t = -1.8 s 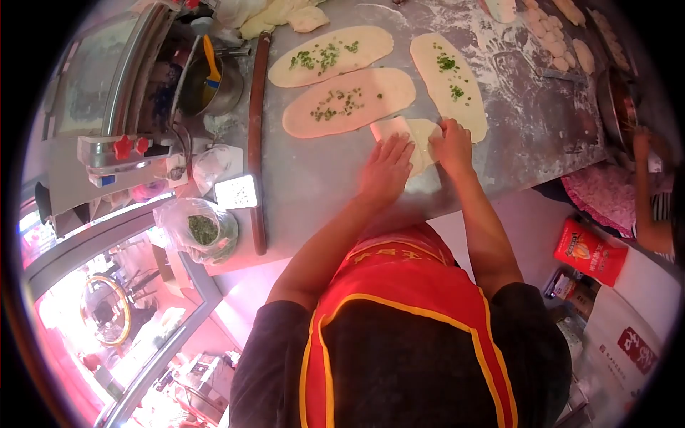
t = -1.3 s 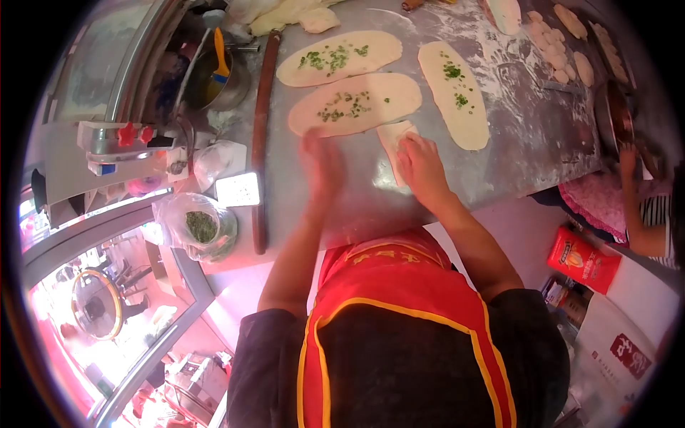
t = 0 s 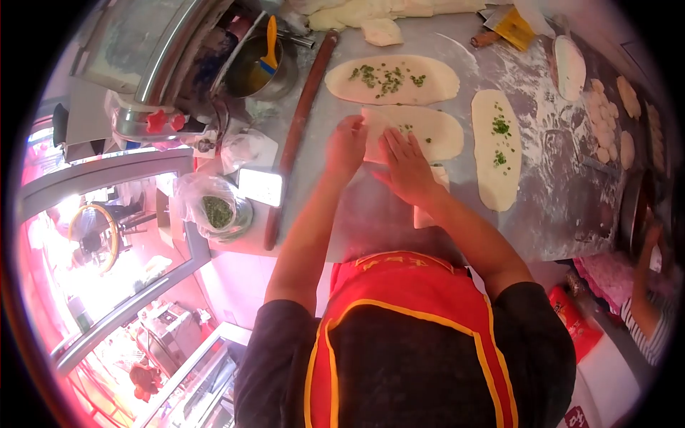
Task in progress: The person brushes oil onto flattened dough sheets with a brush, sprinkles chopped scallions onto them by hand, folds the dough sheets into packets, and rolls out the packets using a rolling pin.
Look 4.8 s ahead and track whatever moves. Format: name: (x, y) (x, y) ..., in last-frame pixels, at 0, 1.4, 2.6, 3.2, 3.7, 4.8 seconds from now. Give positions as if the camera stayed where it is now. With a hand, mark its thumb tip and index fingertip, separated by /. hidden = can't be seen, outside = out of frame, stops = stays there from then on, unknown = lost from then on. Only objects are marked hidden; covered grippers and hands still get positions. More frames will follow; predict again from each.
scallion dough sheet: (409, 134) (424, 134) (418, 134) stops
scallion dough sheet: (392, 79) (392, 79) (403, 78) (407, 80) (413, 75) (413, 74)
left hand: (369, 128)/(361, 122) (411, 138)/(413, 122) (362, 68)/(355, 68) (370, 78)/(355, 79) (401, 72)/(399, 64) (412, 82)/(413, 64)
right hand: (381, 168)/(384, 139) (450, 132)/(459, 116) (418, 108)/(416, 90) (374, 89)/(379, 68) (408, 65)/(405, 63) (420, 68)/(417, 65)

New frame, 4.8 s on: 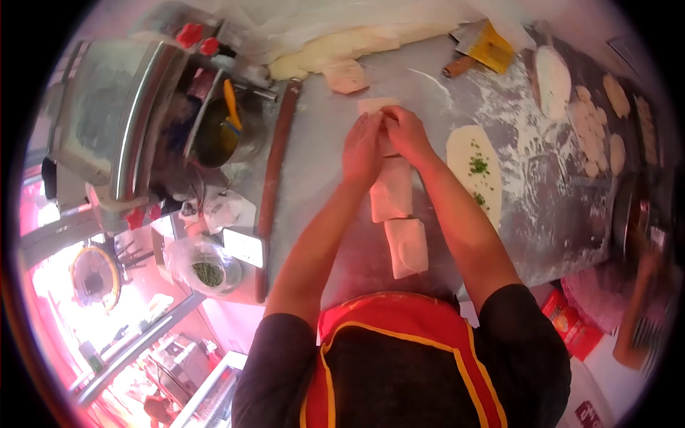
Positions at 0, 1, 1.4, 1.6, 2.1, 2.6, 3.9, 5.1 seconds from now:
scallion dough sheet: (476, 173) (464, 181) (465, 183) (464, 184) (467, 197) (465, 195) (469, 230) (468, 236)
left hand: (378, 136)/(378, 115) (467, 184)/(481, 168) (453, 190)/(466, 173) (456, 163)/(456, 145) (457, 180)/(464, 171) (457, 172)/(459, 161) (462, 248)/(470, 232) (467, 254)/(471, 237)
right hand: (387, 117)/(384, 112) (482, 197)/(478, 180) (499, 164)/(495, 147) (480, 135)/(474, 124) (497, 180)/(492, 173) (492, 172)/(488, 158) (494, 251)/(495, 235) unknown

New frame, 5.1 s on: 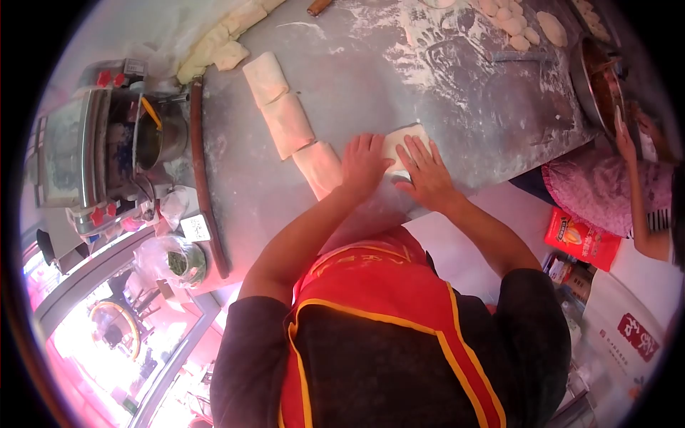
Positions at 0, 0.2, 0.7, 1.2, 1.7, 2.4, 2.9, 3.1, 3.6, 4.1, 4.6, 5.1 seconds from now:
scallion dough sheet: (401, 150) (397, 148) (397, 149) (399, 150) (420, 200) (409, 175) (451, 199) (437, 153) (372, 118) (372, 125) (372, 126) (356, 91)
left hand: (390, 160)/(383, 139) (388, 161)/(383, 137) (395, 164)/(389, 136) (382, 156)/(378, 133) (399, 209)/(398, 197) (410, 192)/(404, 162) (442, 184)/(441, 168) (393, 120)/(411, 116) (360, 87)/(366, 89) (362, 132)/(364, 114) (359, 140)/(353, 136) (328, 89)/(320, 86)

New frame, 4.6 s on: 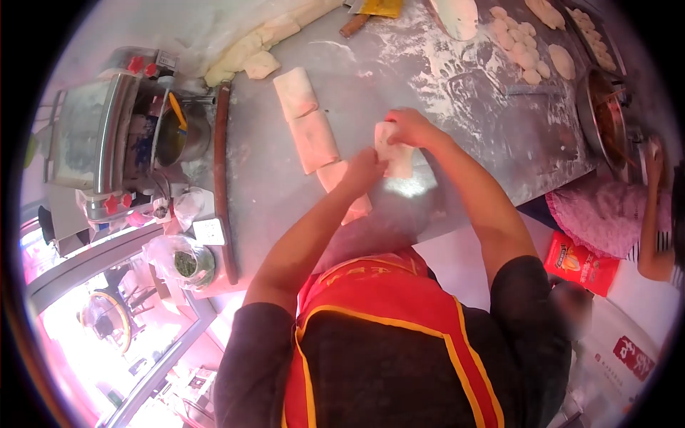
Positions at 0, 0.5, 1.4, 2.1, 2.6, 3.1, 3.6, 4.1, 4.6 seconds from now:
scallion dough sheet: (295, 93) (295, 93) (295, 93) (295, 93) (295, 93) (298, 86) (400, 143) (416, 212) (396, 134)
scallion dough sheet: (394, 150) (382, 116) (386, 114) (375, 56) (359, 53) stops
left hand: (382, 162)/(375, 158) (356, 111)/(348, 107) (389, 139)/(387, 117) (372, 69)/(371, 56) (280, 88)/(268, 92) (298, 82)/(294, 79) (396, 158)/(401, 145) (408, 229)/(414, 218) (389, 130)/(383, 117)
right hand: (391, 140)/(389, 126) (403, 131)/(408, 132) (395, 132)/(393, 116) (404, 61)/(386, 65) (372, 67)/(368, 70) (304, 80)/(303, 74) (422, 155)/(413, 146) (430, 227)/(428, 223) (412, 130)/(413, 120)

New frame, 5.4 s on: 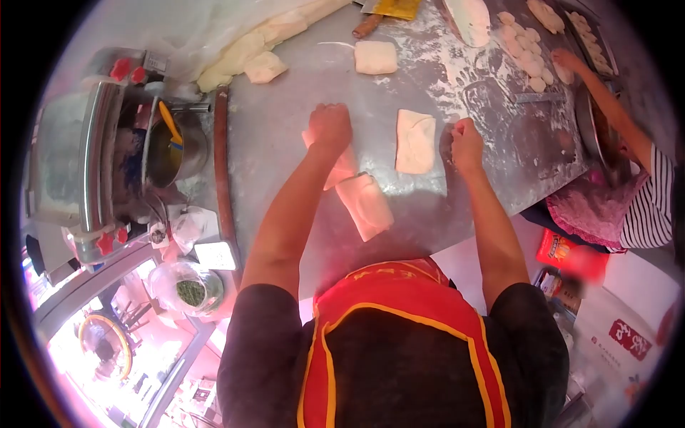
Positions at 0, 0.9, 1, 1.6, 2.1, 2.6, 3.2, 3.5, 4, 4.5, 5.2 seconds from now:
left hand: (343, 120)/(338, 116) (350, 71)/(349, 71) (357, 76)/(356, 75) (414, 137)/(414, 131) (315, 113)/(313, 106) (370, 116)/(369, 110) (410, 131)/(410, 125) (401, 100)/(396, 90) (389, 106)/(381, 90) (405, 110)/(395, 107) (411, 162)/(408, 145)
right hand: (454, 132)/(456, 129) (437, 136)/(439, 135) (431, 140)/(435, 138) (434, 135)/(433, 131) (395, 143)/(410, 113) (398, 153)/(411, 121) (430, 142)/(436, 117) (416, 93)/(423, 73) (411, 119)/(418, 91) (426, 116)/(432, 106) (429, 150)/(423, 138)

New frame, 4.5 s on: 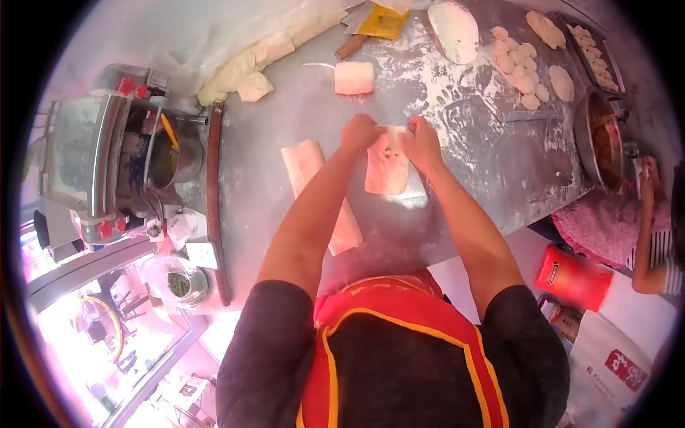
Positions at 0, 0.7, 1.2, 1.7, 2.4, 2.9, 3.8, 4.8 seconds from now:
scallion dough sheet: (387, 159) (390, 169) (389, 165) (419, 195) (423, 194) (442, 175) (312, 88) (304, 92)
left hand: (380, 130)/(372, 127) (378, 181)/(378, 165) (365, 180)/(363, 171) (403, 180)/(400, 175) (417, 213)/(422, 190) (434, 184)/(432, 169) (312, 110)/(303, 92) (297, 164)/(292, 158)
right hand: (401, 135)/(408, 126) (398, 170)/(393, 158) (379, 160)/(382, 150) (421, 177)/(423, 166) (428, 212)/(431, 192) (462, 185)/(446, 180) (421, 101)/(430, 89) (303, 160)/(307, 151)

